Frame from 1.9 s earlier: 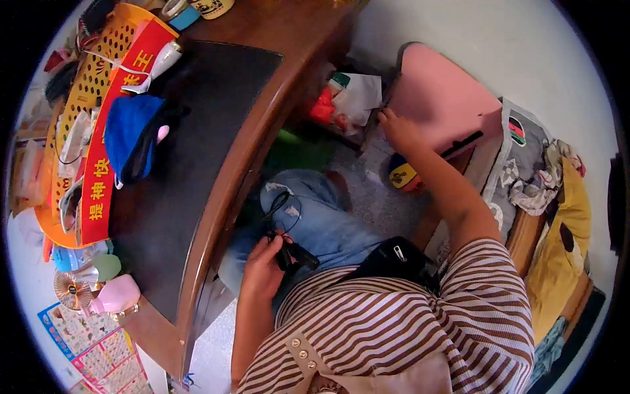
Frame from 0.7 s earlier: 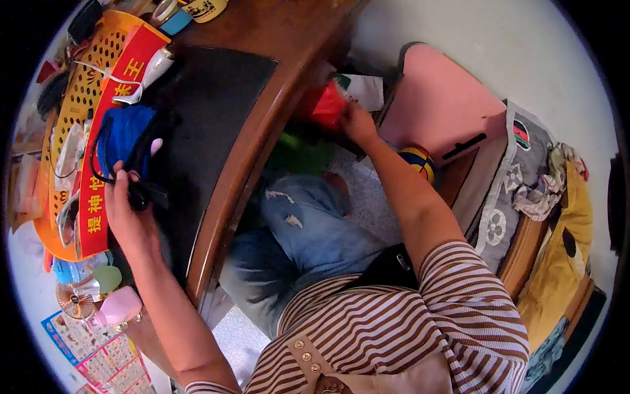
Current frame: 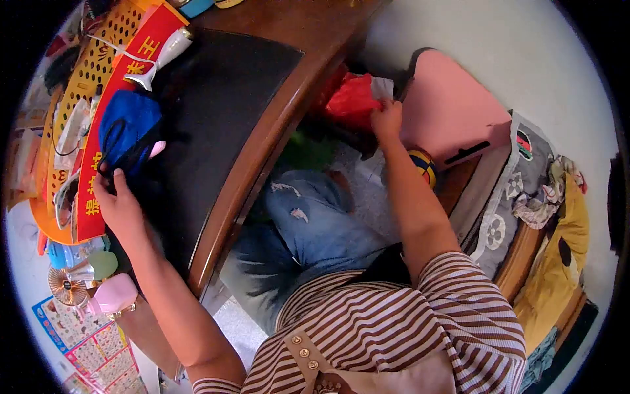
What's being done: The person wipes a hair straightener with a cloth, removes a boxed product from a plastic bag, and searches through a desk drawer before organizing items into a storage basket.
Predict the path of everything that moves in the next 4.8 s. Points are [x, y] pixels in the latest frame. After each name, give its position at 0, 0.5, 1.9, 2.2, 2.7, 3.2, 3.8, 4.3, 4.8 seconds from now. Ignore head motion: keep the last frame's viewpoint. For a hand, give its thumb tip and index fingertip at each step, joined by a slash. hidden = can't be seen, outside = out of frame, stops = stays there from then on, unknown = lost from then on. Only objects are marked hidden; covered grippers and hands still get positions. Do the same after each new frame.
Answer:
black hair straightener with cord: [126, 181] [121, 196] hidden [107, 213] stops
red plastic bag: [349, 101] [361, 102] [98, 311] [130, 321] [115, 344] [141, 367] [145, 184] [166, 217] [139, 216]
left hand: [115, 169]/[102, 168] [108, 195]/[92, 197] [86, 307]/[68, 274] [103, 331]/[84, 303] [93, 369]/[90, 349] outside/[65, 359] [157, 238]/[135, 213] [146, 243]/[132, 228] [125, 271]/[122, 263]
right hand: [377, 106]/[381, 97] [387, 111]/[389, 100] [143, 333]/[99, 343] [213, 336]/[161, 318] [173, 338]/[127, 312] [231, 338]/[206, 320] [151, 206]/[163, 190] [107, 258]/[106, 237] [149, 247]/[130, 215]

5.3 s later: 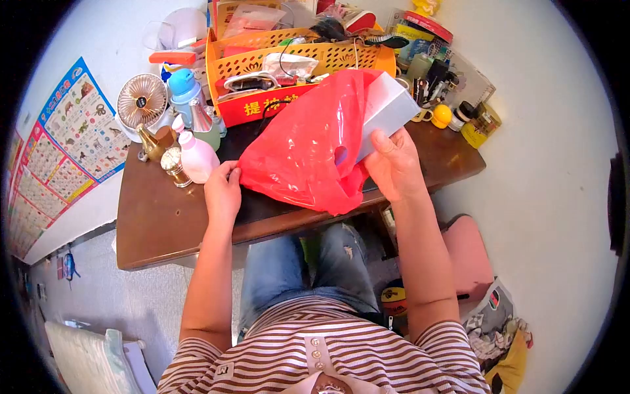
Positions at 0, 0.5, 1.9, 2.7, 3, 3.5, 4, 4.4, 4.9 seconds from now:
red plastic bag: [310, 148] [311, 158] [286, 168] stops
blue and white product box: [382, 113] [347, 129] [296, 93] [282, 105] [299, 133] [282, 90] stops
left hand: [237, 169]/[238, 164] [245, 171]/[247, 167] [267, 86]/[292, 86] [263, 103]/[286, 97] [284, 115]/[301, 128] [286, 108]/[270, 86] [285, 109]/[267, 83] [289, 110]/[270, 88] unknown
right hand: [379, 129]/[371, 102] [338, 140]/[347, 108] [307, 109]/[296, 88] [297, 120]/[309, 84] [325, 100]/[317, 92] [290, 134]/[305, 109] [285, 132]/[306, 93] [289, 134]/[301, 95] unknown

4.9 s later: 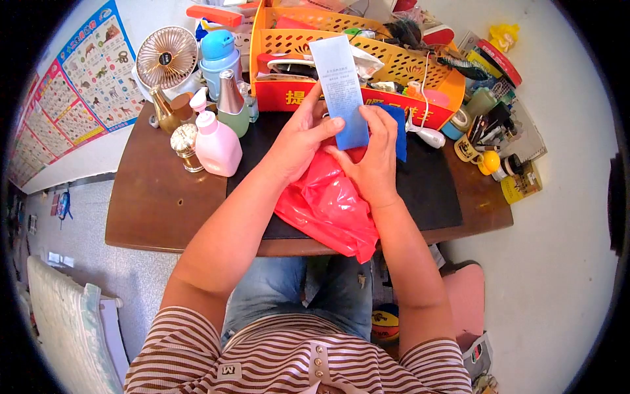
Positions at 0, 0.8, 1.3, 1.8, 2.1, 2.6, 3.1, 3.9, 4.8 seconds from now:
black hair straightener with cord: hidden hidden hidden hidden hidden [293, 171] [293, 171] [504, 178] [351, 237]
red plastic bag: [328, 205] [328, 205] [328, 205] [339, 195] [336, 198] [315, 270] [218, 276] [276, 360] outside
blue and white product box: [342, 93] [341, 93] [341, 93] [395, 80] [428, 148] [385, 234] hidden hidden hidden

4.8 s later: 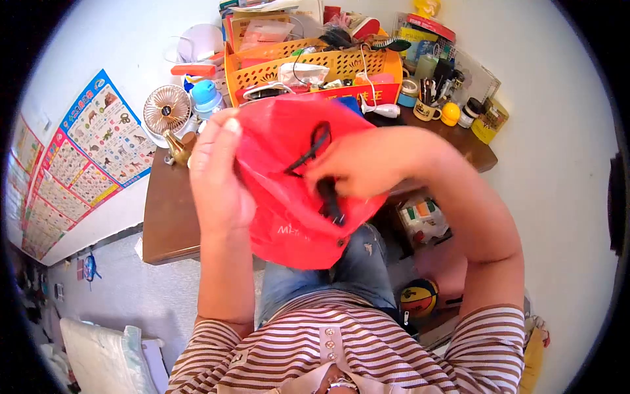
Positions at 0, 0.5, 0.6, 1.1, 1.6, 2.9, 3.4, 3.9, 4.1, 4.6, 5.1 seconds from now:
black hair straightener with cord: [325, 187] [335, 178] [334, 180] [332, 195] [345, 237] hidden hidden hidden hidden hidden hidden
red plastic bag: [300, 182] [333, 209] [336, 210] [320, 199] [337, 227] [334, 242] [339, 247] [323, 247] [328, 236] [343, 253] [351, 268]
left hand: [235, 121]/[243, 112] [290, 140]/[306, 126] [306, 153]/[320, 138] [256, 160]/[267, 144] [292, 188]/[301, 176] [318, 236]/[320, 236] [322, 237]/[323, 236] [287, 218]/[289, 217] [285, 214]/[289, 212] [351, 258]/[347, 250] [336, 253]/[327, 243]
right hand: [339, 186]/[321, 190] [356, 196]/[355, 193] [353, 203]/[349, 197] [402, 186]/[405, 174] [403, 254]/[402, 243] [331, 272]/[326, 266] [339, 268]/[333, 264] [363, 273]/[357, 259] [362, 275]/[360, 265] [367, 250]/[375, 224] [370, 255]/[361, 251]

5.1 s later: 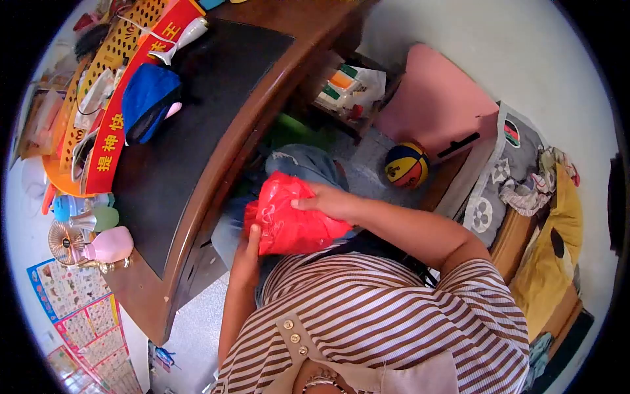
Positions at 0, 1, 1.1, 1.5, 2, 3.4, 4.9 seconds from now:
red plastic bag: [293, 217] [360, 89] [357, 83] [331, 99] [335, 95] hidden hidden
left hand: [258, 225]/[247, 215] [192, 150]/[179, 126] [191, 151]/[178, 130] [202, 145]/[195, 123] unknown
right hand: [290, 203]/[282, 201] [359, 89]/[373, 79] [354, 81]/[367, 73] [326, 94]/[332, 91] [336, 109]/[338, 97] [336, 122]/[338, 110] [379, 140]/[372, 122]

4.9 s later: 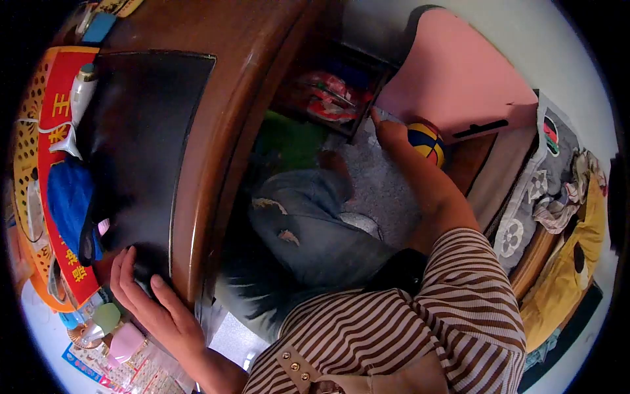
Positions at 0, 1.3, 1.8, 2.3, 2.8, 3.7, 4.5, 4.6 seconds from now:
right hand: [383, 130]/[372, 107] [338, 124]/[338, 120] [341, 109]/[343, 101] [350, 125]/[360, 104] [331, 110]/[351, 95] outside outside outside

